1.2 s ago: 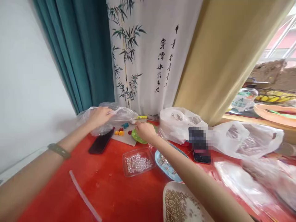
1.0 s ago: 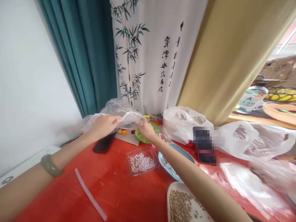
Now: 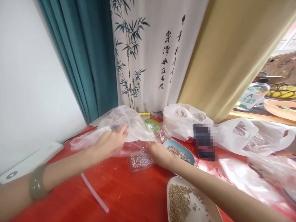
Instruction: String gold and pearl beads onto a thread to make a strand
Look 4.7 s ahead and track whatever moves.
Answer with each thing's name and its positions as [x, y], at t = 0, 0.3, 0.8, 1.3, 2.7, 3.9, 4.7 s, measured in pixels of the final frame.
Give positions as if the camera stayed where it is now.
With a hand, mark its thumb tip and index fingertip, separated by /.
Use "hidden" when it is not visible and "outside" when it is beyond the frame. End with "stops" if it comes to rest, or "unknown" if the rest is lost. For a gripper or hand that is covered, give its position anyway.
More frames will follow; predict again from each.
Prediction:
clear plastic bag with handwritten label: [119, 128] [119, 131] [124, 128] [132, 116] [131, 109] [148, 117] [148, 117]
left hand: [122, 141]/[124, 135] [110, 149]/[120, 131] [108, 135]/[123, 127] [119, 122]/[137, 112] [125, 107]/[126, 112] [111, 98]/[114, 95] unknown

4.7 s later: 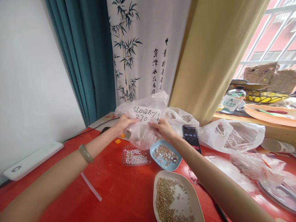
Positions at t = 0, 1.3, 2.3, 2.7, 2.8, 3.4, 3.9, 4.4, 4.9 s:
clear plastic bag with handwritten label: [141, 118] [102, 113] stops
thread strung with beads: hidden hidden hidden hidden hidden [172, 158] [185, 181] [194, 175] [191, 175]
right hand: [149, 122]/[146, 122] [147, 133]/[147, 130] [193, 155]/[187, 153] [202, 167]/[196, 168] [199, 165]/[193, 165] [187, 139]/[183, 140] [232, 144]/[222, 140] [229, 148]/[221, 144] [234, 150]/[225, 146]

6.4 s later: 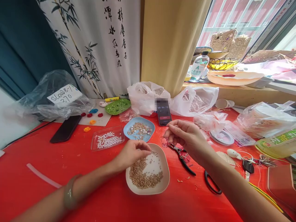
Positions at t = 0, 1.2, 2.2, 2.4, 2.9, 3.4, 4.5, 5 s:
thread strung with beads: [156, 150] [151, 146] [152, 155] stops
left hand: [151, 153]/[150, 152] [146, 143]/[145, 139] [141, 132]/[140, 129] [134, 127]/[136, 126] [135, 132]/[139, 134] [129, 129]/[133, 131] [133, 130]/[136, 131] unknown
right hand: [169, 126]/[167, 128] [154, 150]/[156, 154] [155, 143]/[155, 150] [156, 142]/[156, 149] [157, 141]/[157, 149] [156, 141]/[156, 148] stops

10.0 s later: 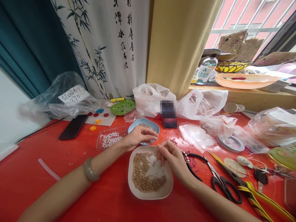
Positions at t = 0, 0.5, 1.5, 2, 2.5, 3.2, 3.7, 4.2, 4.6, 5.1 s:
thread strung with beads: [156, 157] [156, 151] [174, 167] [168, 151] [167, 148] [168, 138] [166, 129] [161, 154] [171, 145] [159, 157]
left hand: [157, 138]/[157, 136] [157, 136]/[158, 137] [171, 160]/[175, 160] [168, 152]/[170, 151] [166, 152]/[168, 149] [156, 142]/[156, 143] [146, 134]/[146, 134] [149, 162]/[152, 163] [150, 165]/[150, 167] [155, 154]/[154, 154]
right hand: [158, 144]/[162, 152] [159, 142]/[156, 142] [190, 124]/[184, 129] [200, 114]/[196, 115] [202, 112]/[200, 114] [216, 109]/[215, 109] [198, 114]/[196, 113] [160, 141]/[159, 144] [172, 131]/[172, 137] [161, 144]/[162, 153]

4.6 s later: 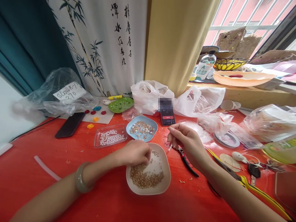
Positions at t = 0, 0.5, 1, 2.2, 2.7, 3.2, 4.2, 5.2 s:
thread strung with beads: [168, 142] [157, 154] [157, 154] [157, 154] [158, 154] [158, 154] [153, 156] [153, 156]
small gold bead: hidden [152, 150] [152, 141] [153, 150] [156, 143] [156, 143] hidden hidden
left hand: [148, 162]/[148, 164] [153, 151]/[152, 151] [153, 140]/[152, 140] [151, 151]/[152, 153] [156, 143]/[155, 140] [156, 144]/[155, 142] [138, 128]/[139, 127] [130, 127]/[138, 128]
right hand: [170, 129]/[170, 134] [159, 142]/[160, 149] [160, 149]/[161, 155] [161, 149]/[162, 155] [161, 150]/[162, 156] [161, 153]/[162, 158] [155, 146]/[155, 153] [154, 145]/[155, 153]

